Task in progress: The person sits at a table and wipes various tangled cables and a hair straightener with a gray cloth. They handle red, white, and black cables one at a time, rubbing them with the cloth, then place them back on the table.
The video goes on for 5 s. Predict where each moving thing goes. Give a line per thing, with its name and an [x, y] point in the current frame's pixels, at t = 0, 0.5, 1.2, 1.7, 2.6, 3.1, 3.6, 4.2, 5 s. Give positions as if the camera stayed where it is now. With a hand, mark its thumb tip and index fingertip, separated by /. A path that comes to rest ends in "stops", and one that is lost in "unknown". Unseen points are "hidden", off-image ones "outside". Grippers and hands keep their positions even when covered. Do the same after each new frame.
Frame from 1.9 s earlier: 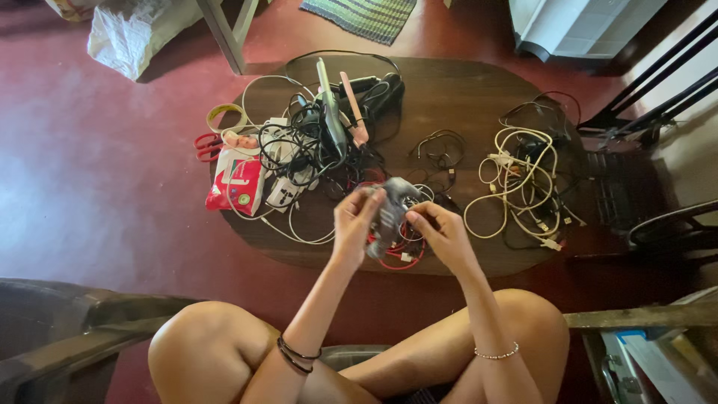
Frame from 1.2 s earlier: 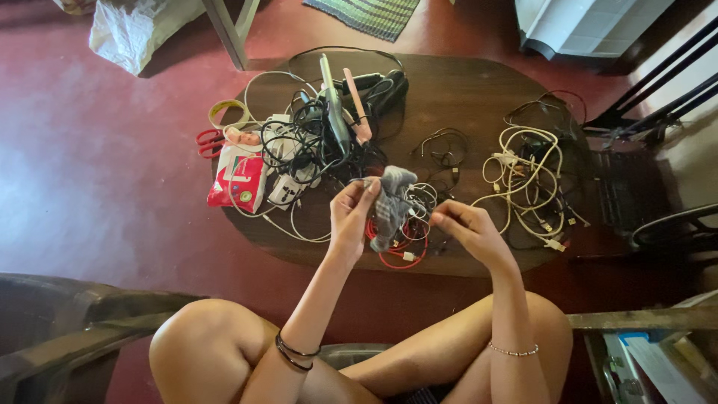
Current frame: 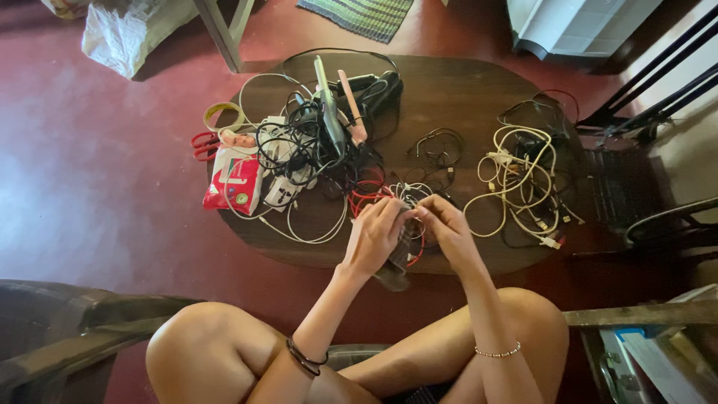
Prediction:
gray plaid cloth: [395, 256] [385, 230] [376, 213] [401, 234] [384, 239] [396, 236] [404, 235] [396, 245] [390, 233]
thin black cable: [413, 209] [413, 202] [403, 209] [414, 217] [389, 217] [389, 204] [391, 227] [391, 225] [388, 200]
left hand: [410, 213]/[404, 208] [395, 204]/[388, 202] [368, 190]/[370, 187] [416, 213]/[416, 199] [382, 197]/[388, 198] [376, 191]/[383, 198] [379, 191]/[387, 196] [391, 200]/[392, 201] [385, 193]/[385, 198]
right hand: [420, 208]/[416, 214] [436, 203]/[434, 207] [420, 217]/[411, 216] [413, 225]/[407, 207] [391, 226]/[391, 206] [416, 221]/[422, 204] [425, 204]/[420, 205] [399, 212]/[404, 209] [423, 198]/[412, 203]

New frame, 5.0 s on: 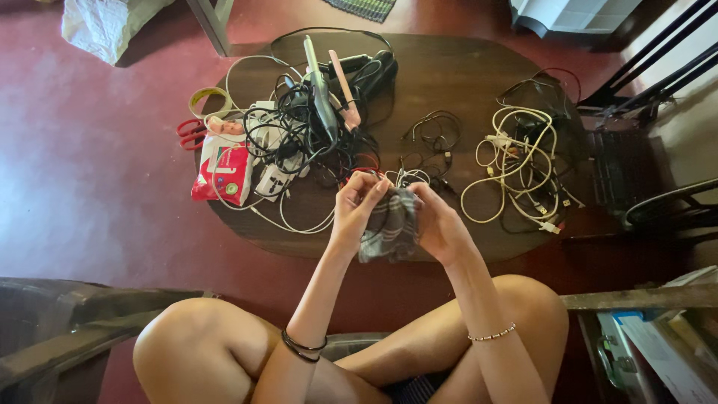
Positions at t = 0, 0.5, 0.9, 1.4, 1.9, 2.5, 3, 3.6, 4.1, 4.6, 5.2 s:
gray plaid cloth: [389, 224] [392, 241] [382, 247] [388, 238] [371, 263] [386, 240] [396, 224] [389, 250] [403, 260] [416, 247] [406, 261]
thin black cable: [387, 191] [385, 203] [373, 199] [387, 198] [361, 194] [386, 195] [381, 192] [384, 213] [383, 218] [391, 210] [401, 215]
left hand: [384, 184]/[384, 189] [387, 185]/[386, 189] [367, 176]/[375, 185] [386, 183]/[385, 191] [344, 169]/[353, 172] [384, 179]/[390, 187] [369, 175]/[377, 180] [386, 224]/[378, 224] [384, 223]/[377, 225] [393, 220]/[377, 207] [404, 223]/[394, 214]
right hand: [423, 188]/[411, 194] [390, 205]/[385, 211] [392, 212]/[381, 218] [389, 203]/[384, 201] [373, 220]/[365, 226] [388, 205]/[384, 205] [424, 192]/[407, 191] [395, 199]/[388, 203] [391, 200]/[389, 208] [408, 202]/[409, 206] [410, 205]/[409, 210]

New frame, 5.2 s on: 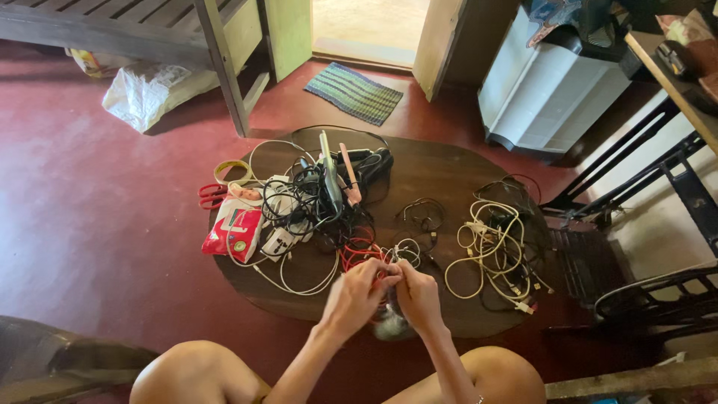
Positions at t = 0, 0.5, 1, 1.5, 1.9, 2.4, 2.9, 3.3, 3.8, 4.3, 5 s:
gray plaid cloth: [392, 319] [397, 315] [394, 320] [404, 302] [400, 300] [403, 283] [390, 303] [436, 276] [418, 258] [371, 302] [392, 291]
thin black cable: [389, 274] [389, 278] [384, 275] [390, 276] [386, 276] [374, 260] [361, 253] [337, 265] [343, 262] [350, 248] [368, 246]
left hand: [393, 280]/[384, 272] [388, 285]/[376, 291] [384, 285]/[375, 286] [388, 283]/[381, 282] [388, 286]/[371, 288] [366, 256]/[372, 262] [340, 238]/[345, 247] [336, 237]/[341, 252] [341, 239]/[344, 253] [327, 235]/[326, 244] [355, 248]/[352, 241]
right hand: [398, 266]/[396, 271] [403, 263]/[399, 277] [393, 263]/[392, 276] [400, 260]/[399, 273] [411, 256]/[406, 264] [441, 241]/[422, 245] [388, 259]/[389, 264] [478, 237]/[467, 241] [465, 238]/[449, 225] [375, 275]/[369, 265] [383, 261]/[379, 256]

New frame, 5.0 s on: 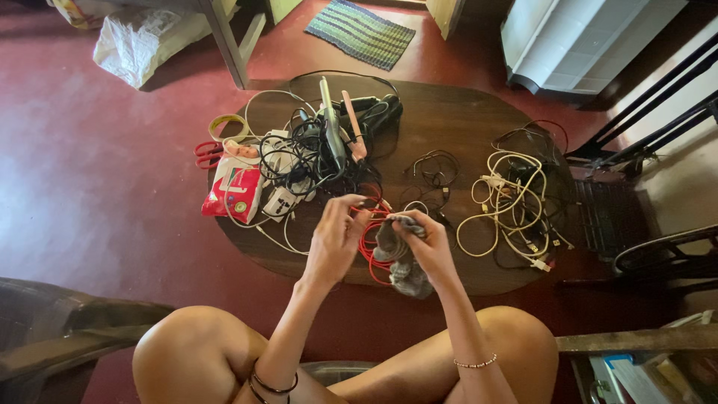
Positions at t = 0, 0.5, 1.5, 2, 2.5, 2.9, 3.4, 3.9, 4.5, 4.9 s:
gray plaid cloth: [404, 258] [391, 268] [426, 222] [426, 222] [426, 222] [426, 222] [426, 222] [426, 222] [414, 229] [343, 217]
thin black cable: [378, 210] [378, 229] [383, 232] [307, 230] [372, 222] [374, 229] [476, 194] [508, 186] hidden hidden
left hand: [364, 213]/[360, 204] [377, 230]/[369, 232] [376, 228]/[370, 222] [273, 178]/[284, 199] [367, 217]/[362, 222] [358, 218]/[367, 208] [374, 220]/[382, 216] [381, 229]/[390, 230] [384, 220]/[378, 202] [354, 209]/[347, 200]
right hand: [394, 225]/[390, 220] [385, 233]/[380, 223] [379, 237]/[377, 248] [434, 216]/[427, 234] [394, 240]/[396, 234] [354, 252]/[368, 206] [475, 195]/[480, 185] [490, 212]/[513, 181] [421, 197]/[424, 192] [435, 187]/[433, 183]

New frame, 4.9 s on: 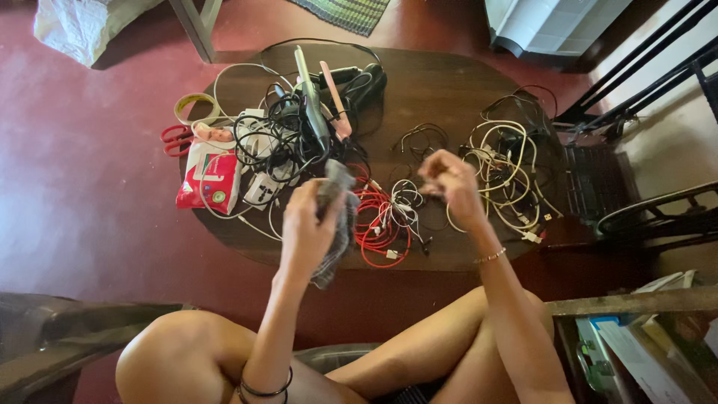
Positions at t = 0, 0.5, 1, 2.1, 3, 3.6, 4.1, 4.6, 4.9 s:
gray plaid cloth: [337, 219] [347, 200] [355, 199] [357, 202] [353, 206] [362, 221] [359, 258] [364, 249] [357, 267]
black USB cable: [422, 143] [422, 143] [422, 143] [422, 143] [394, 149] [414, 173] [374, 176] [394, 164] [398, 180]
left hand: [343, 197]/[334, 188] [350, 201]/[341, 191] [357, 204]/[349, 194] [358, 207]/[351, 197] [357, 205]/[351, 197] [381, 222]/[365, 202] [399, 232]/[382, 184] [399, 236]/[377, 187] [400, 233]/[385, 204]
right hand: [426, 168]/[424, 163] [405, 172]/[425, 151] [432, 172]/[432, 166] [432, 191]/[433, 180] [428, 207]/[430, 200] [435, 159]/[432, 163] [395, 204]/[392, 193] [442, 138]/[433, 138] [490, 131]/[479, 131]

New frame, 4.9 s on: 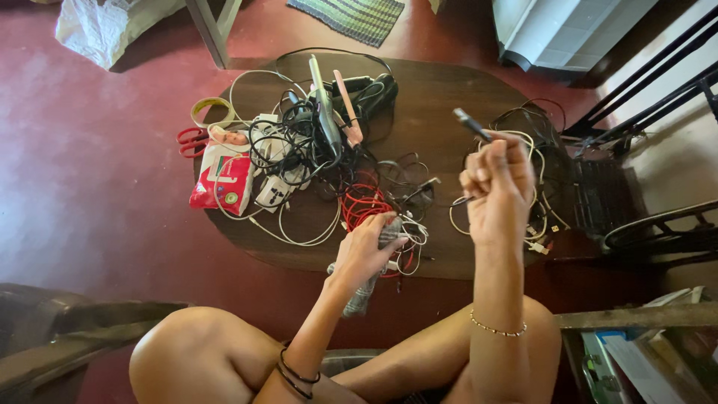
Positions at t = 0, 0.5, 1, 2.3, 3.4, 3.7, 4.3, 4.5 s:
gray plaid cloth: [368, 269] [376, 288] [380, 262] [384, 170] [370, 268] [362, 252] [339, 264] [348, 251]
black USB cable: [413, 185] [421, 197] [448, 194] [458, 145] [497, 153] [534, 165] [482, 180] [444, 194]
red cable: [365, 206] [365, 206] [365, 206] [365, 206] [365, 206] [400, 233] [363, 208] [359, 201]
small coiled white cable: [408, 239] [408, 239] [408, 239] [408, 239] [408, 232] [393, 222] [389, 212] [391, 197]
left hand: [407, 240]/[393, 210] [390, 222]/[386, 218] [410, 192]/[387, 170] [430, 108]/[433, 108] [390, 199]/[384, 210] [373, 183]/[366, 183] [390, 246]/[390, 243] [389, 227]/[392, 218]
right hand: [500, 142]/[490, 142] [526, 144]/[508, 138] [572, 143]/[562, 129] [449, 159]/[441, 153] [483, 150]/[499, 152] [536, 151]/[562, 147] [463, 163]/[465, 159] [433, 188]/[434, 183]

